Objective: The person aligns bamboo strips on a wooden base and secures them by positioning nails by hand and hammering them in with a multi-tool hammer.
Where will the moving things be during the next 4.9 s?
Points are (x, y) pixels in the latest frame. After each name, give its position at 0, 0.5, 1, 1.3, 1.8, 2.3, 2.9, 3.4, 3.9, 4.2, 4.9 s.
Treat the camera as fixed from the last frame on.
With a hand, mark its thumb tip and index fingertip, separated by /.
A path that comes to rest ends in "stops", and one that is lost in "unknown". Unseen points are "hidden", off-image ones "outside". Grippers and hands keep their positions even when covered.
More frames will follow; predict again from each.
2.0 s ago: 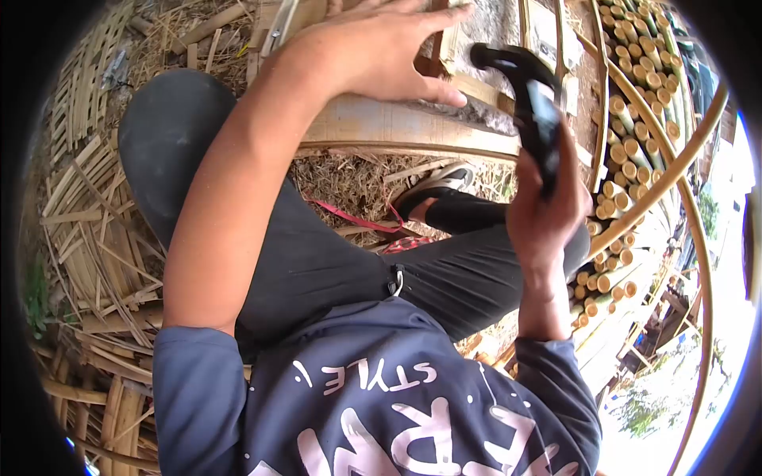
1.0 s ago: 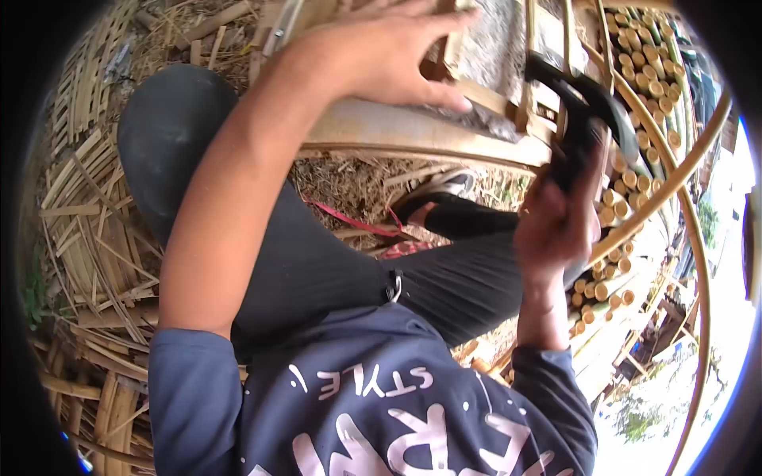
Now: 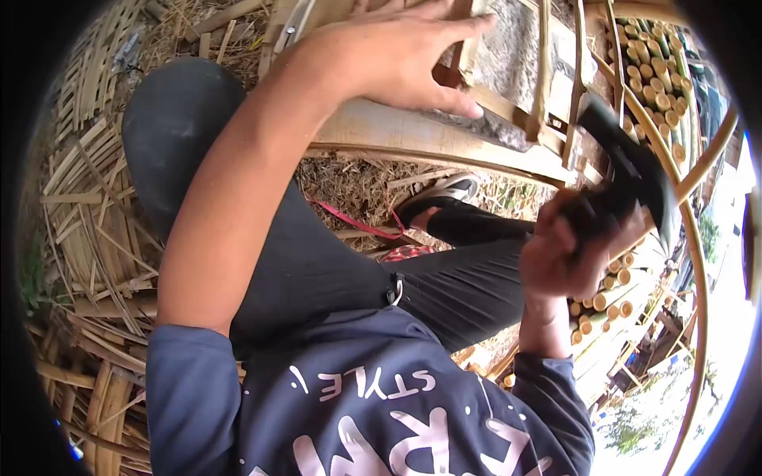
black multi-tool claw hammer: (613, 196) (519, 121) (639, 184) (627, 152) (560, 134) (563, 94) (541, 74) (532, 57) (536, 64) (538, 60) (576, 118)
left hand: (492, 146)/(488, 7) (491, 125)/(477, 14) (485, 110)/(489, 11) (467, 119)/(484, 21) unknown
right hand: (526, 157)/(550, 108) (509, 159)/(529, 111) (618, 205)/(650, 178) (607, 171)/(632, 145) (567, 147)/(559, 112) (572, 103)/(571, 107) (547, 71)/(557, 74) (527, 18)/(523, 32) (553, 7)/(547, 20) outside/(555, 15) (635, 104)/(621, 108)

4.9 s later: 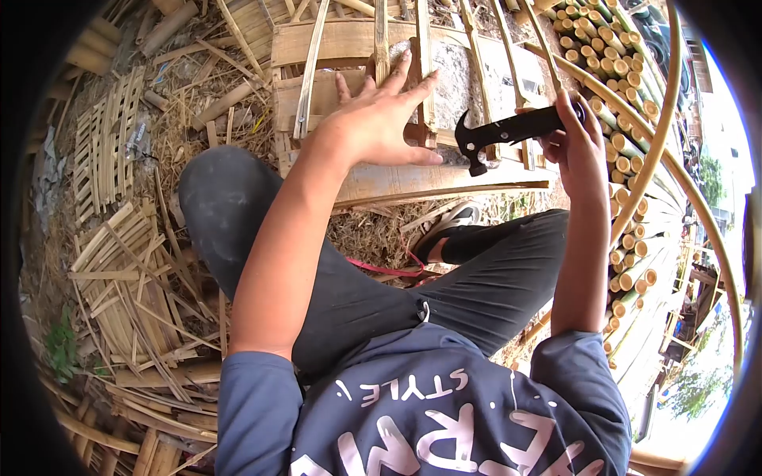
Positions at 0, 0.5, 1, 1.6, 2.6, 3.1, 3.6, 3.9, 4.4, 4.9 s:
black multi-tool claw hammer: (522, 126) (584, 174) (514, 161) (498, 137) (482, 109) (480, 104) stops
left hand: (438, 169)/(435, 76) (442, 155)/(433, 76) (437, 155)/(438, 77) (417, 165)/(442, 75) (416, 168)/(437, 77) (415, 164)/(437, 76) (416, 158)/(438, 74) (414, 156)/(436, 73) (425, 162)/(436, 73) (428, 158)/(437, 75)
right hand: (561, 93)/(554, 102) (577, 199)/(556, 169) (508, 186)/(519, 149) (498, 156)/(492, 114) (474, 111)/(509, 105) (476, 99)/(514, 94) (477, 97)/(507, 88) (469, 95)/(499, 86) (474, 91)/(474, 101) (475, 97)/(475, 104)

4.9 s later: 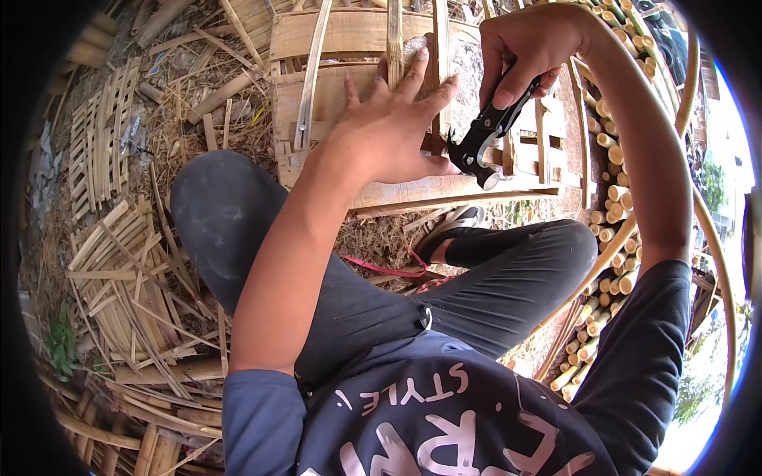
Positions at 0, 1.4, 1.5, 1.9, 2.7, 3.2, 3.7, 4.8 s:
black multi-tool claw hammer: (498, 115) (501, 109) (503, 109) (502, 109) (489, 108) (487, 114) (488, 118) (481, 122)
right hand: (500, 110)/(498, 116) (487, 73)/(493, 64) (492, 59)/(494, 50) (527, 43)/(513, 50) (513, 27)/(510, 48) (514, 29)/(506, 52) (519, 36)/(502, 55) (507, 29)/(497, 45)

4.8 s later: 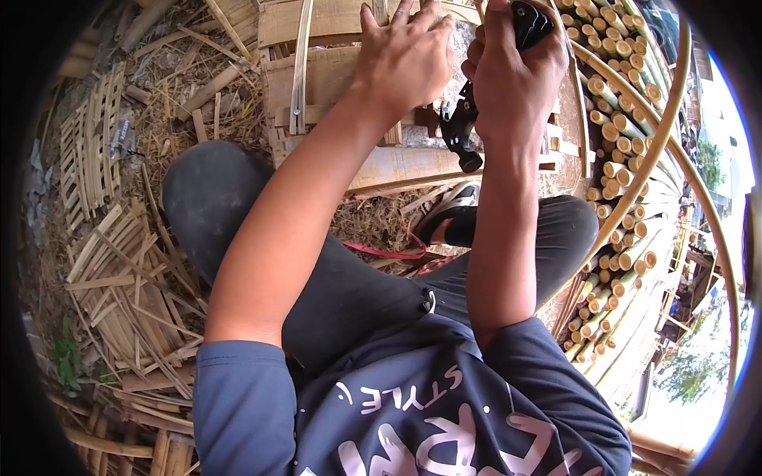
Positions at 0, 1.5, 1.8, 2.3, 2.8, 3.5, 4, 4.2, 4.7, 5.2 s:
black multi-tool claw hammer: (479, 93) (489, 111) (488, 114) (488, 138) (503, 140) (564, 166) (568, 212) (564, 216) (563, 174) (526, 82)
left hand: (449, 36)/(446, 13) (442, 40)/(440, 14) (443, 38)/(442, 16) (439, 36)/(438, 24) (443, 37)/(446, 18) (458, 40)/(456, 14) (455, 48)/(449, 19) (458, 52)/(446, 15) (460, 53)/(447, 14) (463, 53)/(460, 30)
right hand: (500, 1)/(491, 18) (528, 32)/(522, 72) (539, 41)/(529, 76) (565, 97)/(570, 103) (600, 118)/(566, 134) (650, 147)/(619, 163) (627, 184)/(613, 196) (622, 189)/(610, 199) (620, 147)/(608, 160) (584, 37)/(571, 48)

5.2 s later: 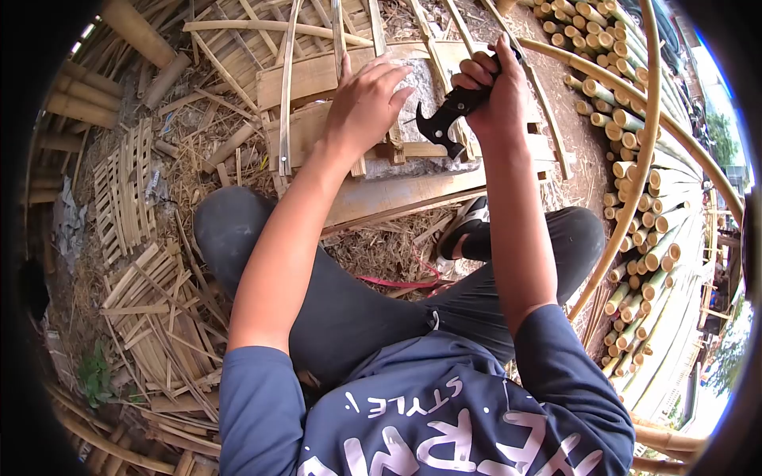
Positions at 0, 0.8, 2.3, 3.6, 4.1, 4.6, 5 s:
black multi-tool claw hammer: (464, 99) (427, 102) (418, 101) (459, 105) (441, 102) stops
small metal nail: (408, 121) hidden hidden (416, 139) (409, 135) (401, 131) (395, 128)
left hand: (410, 90)/(406, 70) (397, 82)/(403, 62) (393, 84)/(396, 73) (410, 90)/(408, 82) (407, 93)/(403, 80) (402, 86)/(403, 79) (396, 133)/(402, 111)
right hand: (504, 38)/(496, 53) (427, 15)/(437, 38) (392, 10)/(413, 38) (483, 31)/(480, 47) (469, 39)/(456, 53) (474, 44)/(457, 55) (473, 45)/(458, 55)

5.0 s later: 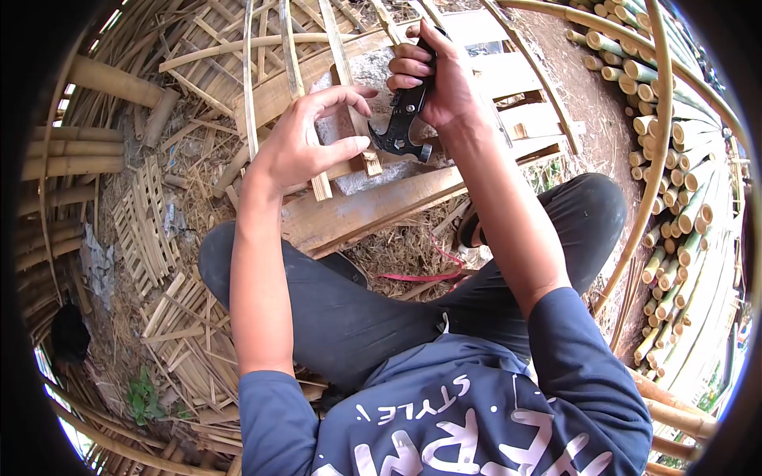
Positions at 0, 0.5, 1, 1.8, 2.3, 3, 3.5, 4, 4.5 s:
black multi-tool claw hammer: (412, 95) (412, 94) (412, 93) (412, 94) (413, 91) (411, 92) (404, 103) (399, 113) (399, 113)
small metal nail: (363, 136) (364, 132) (365, 129) (364, 117) (366, 107) (365, 100) (362, 97) (356, 95) (355, 96)
left hand: (359, 145)/(364, 116) (365, 143)/(359, 136) (361, 137)/(358, 137) (359, 121)/(355, 125) (362, 114)/(360, 113) (362, 109)/(359, 107) (361, 106)/(356, 105) (357, 100)/(355, 100) (358, 99)/(353, 99)
right hand: (428, 20)/(415, 35) (436, 21)/(424, 31) (437, 20)/(425, 32) (437, 21)/(426, 33) (444, 18)/(434, 37) (443, 19)/(429, 34) (371, 54)/(380, 51) (351, 89)/(357, 83) (352, 93)/(362, 84)

